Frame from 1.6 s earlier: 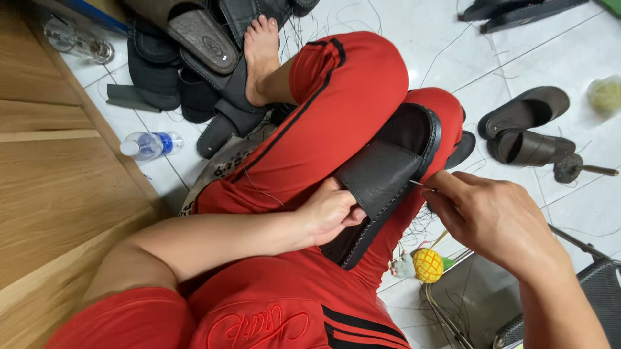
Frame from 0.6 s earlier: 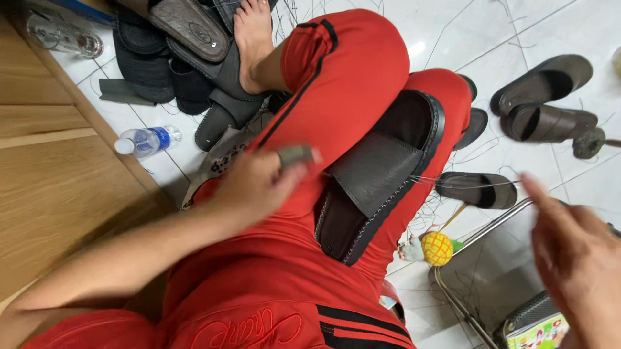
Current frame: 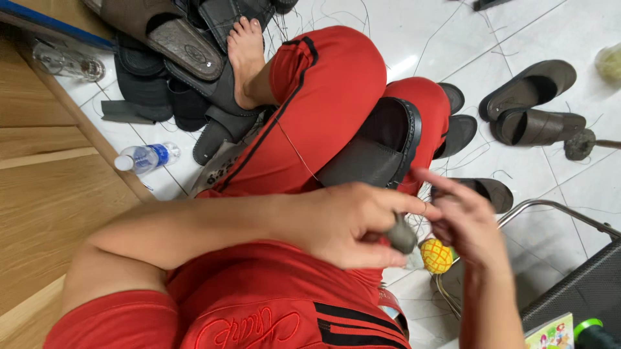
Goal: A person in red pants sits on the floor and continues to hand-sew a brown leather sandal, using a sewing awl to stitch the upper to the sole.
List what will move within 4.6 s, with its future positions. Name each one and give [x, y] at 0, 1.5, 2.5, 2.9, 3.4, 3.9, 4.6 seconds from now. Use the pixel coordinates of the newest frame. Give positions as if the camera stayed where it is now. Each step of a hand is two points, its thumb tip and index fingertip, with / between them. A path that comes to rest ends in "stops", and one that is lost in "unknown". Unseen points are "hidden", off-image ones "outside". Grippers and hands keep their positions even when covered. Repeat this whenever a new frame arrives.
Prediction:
dark leather sandal with light stitching: [371, 170] [371, 170] [371, 165] [367, 172] [367, 182] [366, 181] [368, 177]
sewing awl: [439, 206] [433, 201] [412, 189] [411, 186] [415, 180] [417, 180] [432, 194]
thin sewing thread: [299, 155] [292, 158] [396, 186] [355, 188] [308, 190] [263, 192] [435, 184]
left hand: [400, 266]/[407, 258] [212, 70]/[221, 74] [363, 166]/[400, 138] [339, 218]/[349, 156] [356, 205]/[351, 212] [364, 199]/[350, 202] [282, 169]/[259, 191]
right hand: [433, 208]/[418, 176] [413, 207]/[404, 205] [429, 215]/[414, 182] [415, 200]/[412, 188] [422, 195]/[419, 189] [419, 195]/[419, 179] [513, 228]/[492, 190]

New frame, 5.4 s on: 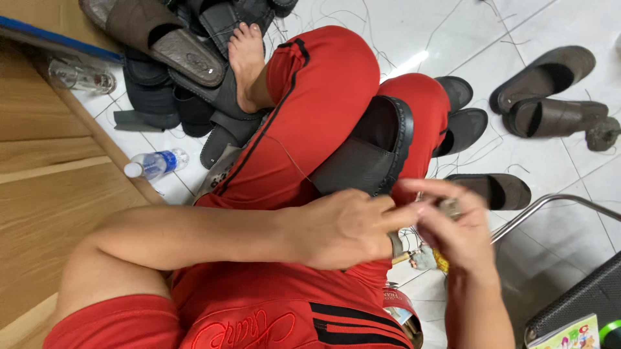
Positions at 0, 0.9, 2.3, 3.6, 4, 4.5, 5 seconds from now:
sewing awl: [446, 207] [446, 231] [390, 222] [430, 203] [434, 198] [436, 194] [422, 206]
thin sewing thread: [293, 163] [383, 203] [297, 193] [343, 99] [318, 97] [319, 99] hidden
left hand: [375, 240]/[366, 251] [372, 272]/[341, 268] [195, 64]/[178, 82] [341, 47]/[330, 58] [401, 171]/[376, 163] [405, 170]/[387, 162] [353, 156]/[345, 143]
right hand: [415, 210]/[404, 189] [412, 243]/[421, 196] [351, 247]/[421, 184] [443, 226]/[432, 201] [447, 219]/[428, 190] [462, 206]/[426, 180] [417, 210]/[422, 188]

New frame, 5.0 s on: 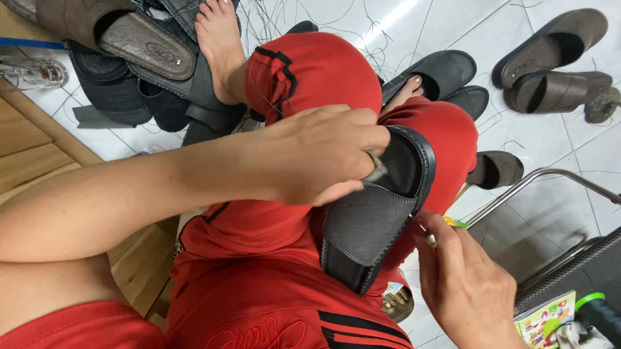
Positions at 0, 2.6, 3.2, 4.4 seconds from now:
sewing awl: [429, 238] [474, 249] [431, 227] [435, 235]
thin sewing thread: hidden [393, 144] [401, 193] [322, 110]
left hand: [357, 196]/[347, 183] [320, 29]/[330, 21] [410, 198]/[418, 154] [384, 180]/[383, 190]
right hand: [423, 240]/[430, 218] [450, 250]/[442, 243] [449, 253]/[429, 219] [420, 240]/[442, 213]

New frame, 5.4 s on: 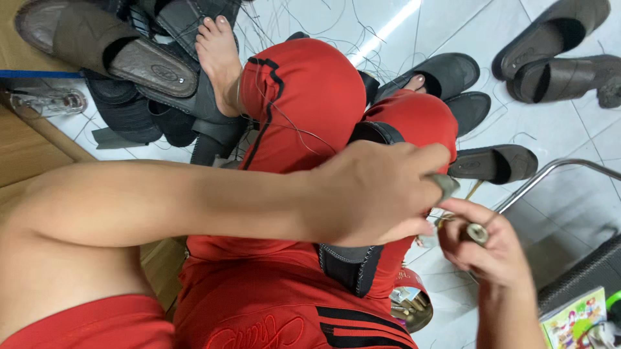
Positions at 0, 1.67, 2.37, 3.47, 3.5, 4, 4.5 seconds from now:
sewing awl: [470, 232] [449, 206] [427, 219] hidden hidden [471, 239] [454, 227]
thin sewing thread: [306, 136] [370, 155] [338, 105] [318, 104] [460, 222] [322, 138] [409, 210]
right hand: [450, 259]/[445, 213] [440, 238]/[440, 195] [427, 233]/[413, 210] [478, 275]/[455, 228] [496, 273]/[476, 231] [442, 242]/[440, 244] [613, 235]/[620, 239]

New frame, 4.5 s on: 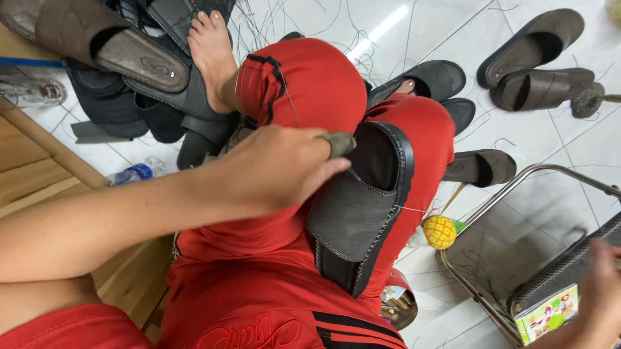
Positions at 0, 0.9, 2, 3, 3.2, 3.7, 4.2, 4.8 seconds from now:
dark leather sandal with light stitching: [359, 208] [359, 208] [362, 196] [360, 201] [360, 201] [358, 202] [361, 204] [360, 193]
sewing awl: [454, 225] [426, 203] [427, 208] [431, 210] [427, 211] [427, 212] [431, 221] [449, 218]
thin sewing thread: [409, 208] [360, 128] [389, 178] [382, 149] [374, 138] [382, 183] [387, 186] [277, 147]
left hand: [350, 176]/[325, 173] [267, 104]/[269, 76] [410, 180]/[398, 143] [341, 159]/[316, 181] [360, 206]/[358, 199] [369, 171]/[351, 180] [376, 180]/[388, 187] [421, 202]/[411, 211]
right hand: [597, 232]/[603, 236] [444, 232]/[431, 200] [442, 232]/[424, 200] [419, 231]/[431, 195] [423, 228]/[429, 210] [420, 226]/[428, 208] [415, 226]/[431, 201] [489, 247]/[461, 206]

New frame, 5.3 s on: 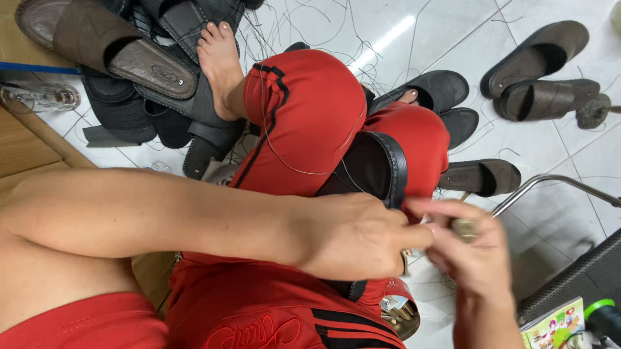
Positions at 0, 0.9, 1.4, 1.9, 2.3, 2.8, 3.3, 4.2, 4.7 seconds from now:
dark leather sandal with light stitching: [363, 199] [363, 199] [363, 199] [351, 206] [351, 213] [349, 209] [335, 211] [349, 214] [349, 214]
sewing awl: [460, 228] [457, 221] [420, 217] [436, 229] [420, 226] [419, 229] [418, 225] [433, 233] [441, 237]
thin sewing thread: [310, 171] [301, 166] [369, 171] [344, 119] [368, 187] [378, 194] hidden hidden [346, 140]
left hand: [380, 265]/[371, 270] [400, 43]/[411, 69] [349, 138]/[324, 140] [378, 213]/[378, 214] [359, 170]/[337, 178] [350, 170]/[345, 180] [375, 194]/[379, 197] [399, 206]/[396, 208] [374, 260]/[371, 266]
right hand: [426, 244]/[422, 233] [425, 233]/[424, 233] [439, 247]/[423, 211] [453, 242]/[414, 210] [418, 241]/[419, 222] [418, 239]/[418, 224] [413, 238]/[415, 222] [481, 267]/[463, 235] [413, 243]/[415, 240]

